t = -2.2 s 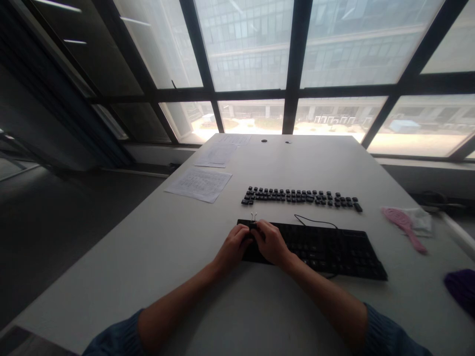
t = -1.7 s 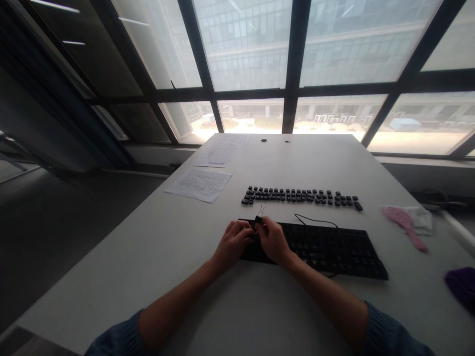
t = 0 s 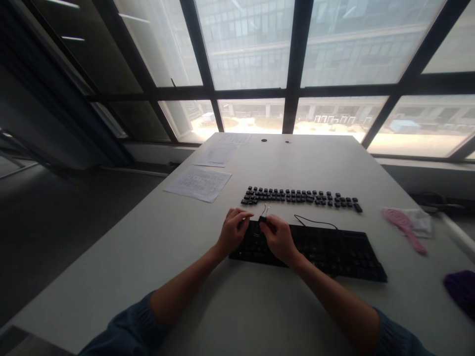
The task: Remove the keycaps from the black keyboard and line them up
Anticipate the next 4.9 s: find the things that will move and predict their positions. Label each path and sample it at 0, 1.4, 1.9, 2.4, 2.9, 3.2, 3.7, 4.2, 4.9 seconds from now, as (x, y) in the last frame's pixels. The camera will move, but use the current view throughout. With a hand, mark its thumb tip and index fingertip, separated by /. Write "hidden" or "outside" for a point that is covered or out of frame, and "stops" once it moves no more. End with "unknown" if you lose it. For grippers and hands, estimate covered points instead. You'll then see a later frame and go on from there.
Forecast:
black binder clip with wire handles: (263, 220) (255, 229) (256, 229) (258, 229) (258, 223) (260, 223) stops
left hand: (248, 218)/(253, 216) (256, 244)/(256, 241) (256, 242)/(260, 242) (256, 240)/(257, 242) (254, 237)/(255, 234) (254, 239)/(253, 229) (255, 238)/(256, 233) stops
right hand: (262, 223)/(264, 231) (258, 235)/(257, 243) (258, 236)/(257, 244) (258, 235)/(257, 242) (259, 229)/(259, 236) (260, 228)/(260, 235) (261, 226)/(260, 232) (261, 227)/(262, 235) (262, 228)/(264, 236)

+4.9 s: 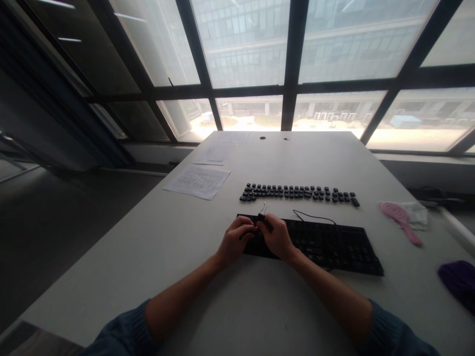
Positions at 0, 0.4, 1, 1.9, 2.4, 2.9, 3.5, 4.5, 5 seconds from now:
black keycap: hidden hidden (255, 227) (257, 197) stops
left hand: (253, 232)/(256, 230) (252, 231)/(255, 229) (251, 230)/(256, 229) (259, 199)/(259, 196) (260, 201)/(260, 197) (255, 199)/(254, 193) (250, 199)/(250, 190) (257, 195)/(253, 181) (249, 215)/(255, 212)
right hand: (260, 223)/(262, 230) (259, 222)/(259, 227) (261, 221)/(260, 224) (264, 216)/(263, 220) (264, 217)/(263, 220) (265, 216)/(263, 220) (264, 216)/(263, 221) (266, 214)/(265, 218) (267, 222)/(270, 228)

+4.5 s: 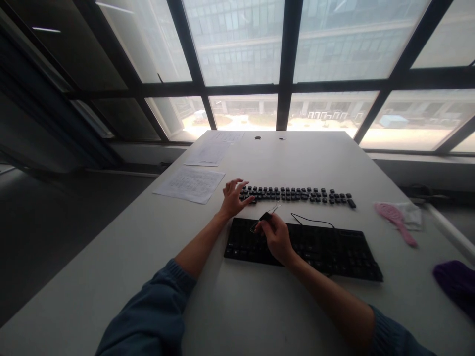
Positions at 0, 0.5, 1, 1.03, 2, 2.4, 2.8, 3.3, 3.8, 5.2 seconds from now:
black binder clip with wire handles: (266, 218) (264, 223) (257, 227) (257, 227) (260, 232) (263, 229) (266, 223) (271, 218) (271, 216) (269, 224)
black keycap: hidden hidden hidden hidden hidden hidden (257, 232) (254, 215) (259, 201) (260, 203)
left hand: (253, 198)/(249, 184) (245, 221)/(251, 218) (250, 230)/(256, 227) (250, 230)/(256, 227) (259, 243)/(257, 244) (257, 238)/(258, 236) (257, 238)/(257, 229) (255, 219)/(254, 215) (260, 203)/(260, 199) (258, 229)/(261, 230)
right hand: (263, 220)/(262, 224) (264, 228)/(267, 234) (260, 237)/(260, 240) (260, 237)/(259, 239) (260, 237)/(263, 246) (261, 234)/(261, 240) (262, 229)/(261, 233) (266, 223)/(266, 229) (267, 222)/(266, 227) (266, 225)/(268, 232)

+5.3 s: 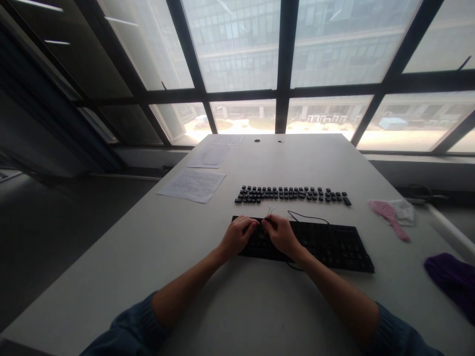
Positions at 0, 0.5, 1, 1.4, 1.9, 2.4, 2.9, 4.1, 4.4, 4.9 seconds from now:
black binder clip with wire handles: (266, 221) (261, 223) (262, 227) (263, 227) (265, 226) (267, 220) (270, 217) (272, 213) (277, 213) (270, 219)
black keycap: hidden hidden hidden hidden hidden hidden (263, 226) (263, 199) stops
left hand: (256, 224)/(259, 226) (256, 225)/(259, 228) (262, 241)/(260, 240) (261, 238)/(264, 238) (261, 239)/(263, 237) (261, 236)/(264, 232) (261, 235)/(267, 232) (264, 202)/(265, 200) (263, 199)/(263, 198) (259, 224)/(265, 223)
right hand: (263, 222)/(265, 228) (259, 229)/(262, 235) (260, 230)/(260, 236) (260, 230)/(260, 236) (263, 228)/(263, 234) (264, 223)/(265, 229) (266, 221)/(267, 227) (267, 219)/(267, 223) (275, 211)/(274, 218) (269, 221)/(271, 228)

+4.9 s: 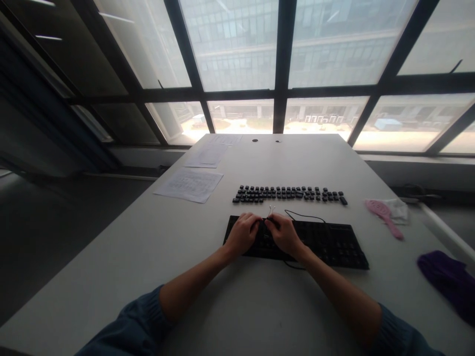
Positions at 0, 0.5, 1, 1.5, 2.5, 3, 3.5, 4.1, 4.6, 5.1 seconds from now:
black binder clip with wire handles: (268, 219) (263, 224) (267, 226) (270, 223) (270, 219) (274, 215) (276, 212) (275, 213) (274, 215) (272, 220)
black keycap: hidden hidden hidden hidden hidden (267, 223) (263, 199) stops
left hand: (257, 223)/(263, 223) (260, 233)/(264, 232) (265, 237)/(268, 239) (265, 235)/(268, 234) (262, 234)/(265, 223) (263, 230)/(268, 228) (264, 201)/(265, 198) (266, 201)/(268, 198) (264, 214)/(271, 210) (263, 222)/(270, 221)

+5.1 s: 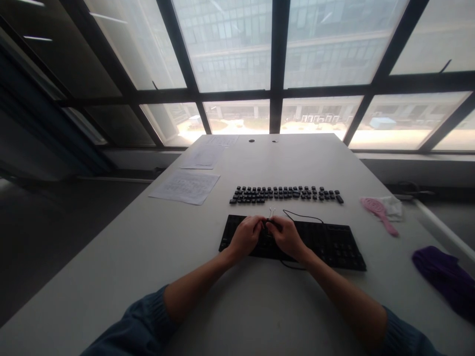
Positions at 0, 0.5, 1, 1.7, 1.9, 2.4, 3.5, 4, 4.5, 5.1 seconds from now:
black binder clip with wire handles: (269, 221) (269, 226) (271, 227) (274, 219) (278, 216) (279, 214) (279, 217) (275, 221) (275, 226) (277, 225)
black keycap: hidden hidden hidden (267, 229) (270, 228) (266, 198) stops
left hand: (260, 223)/(267, 222) (260, 234)/(267, 234) (267, 239)/(268, 239) (268, 235)/(268, 227) (269, 235)/(271, 231) (267, 199)/(267, 198) (269, 210)/(273, 209) (266, 224)/(271, 223) (271, 240)/(274, 237) (271, 236)/(273, 237)
right hand: (268, 224)/(269, 231) (266, 232)/(267, 236) (268, 231)/(271, 238) (272, 223)/(272, 228) (274, 221)/(275, 227) (275, 218)/(275, 226) (276, 219)/(278, 227) (273, 227)/(274, 233) (274, 230)/(275, 237) (275, 228)/(279, 238)

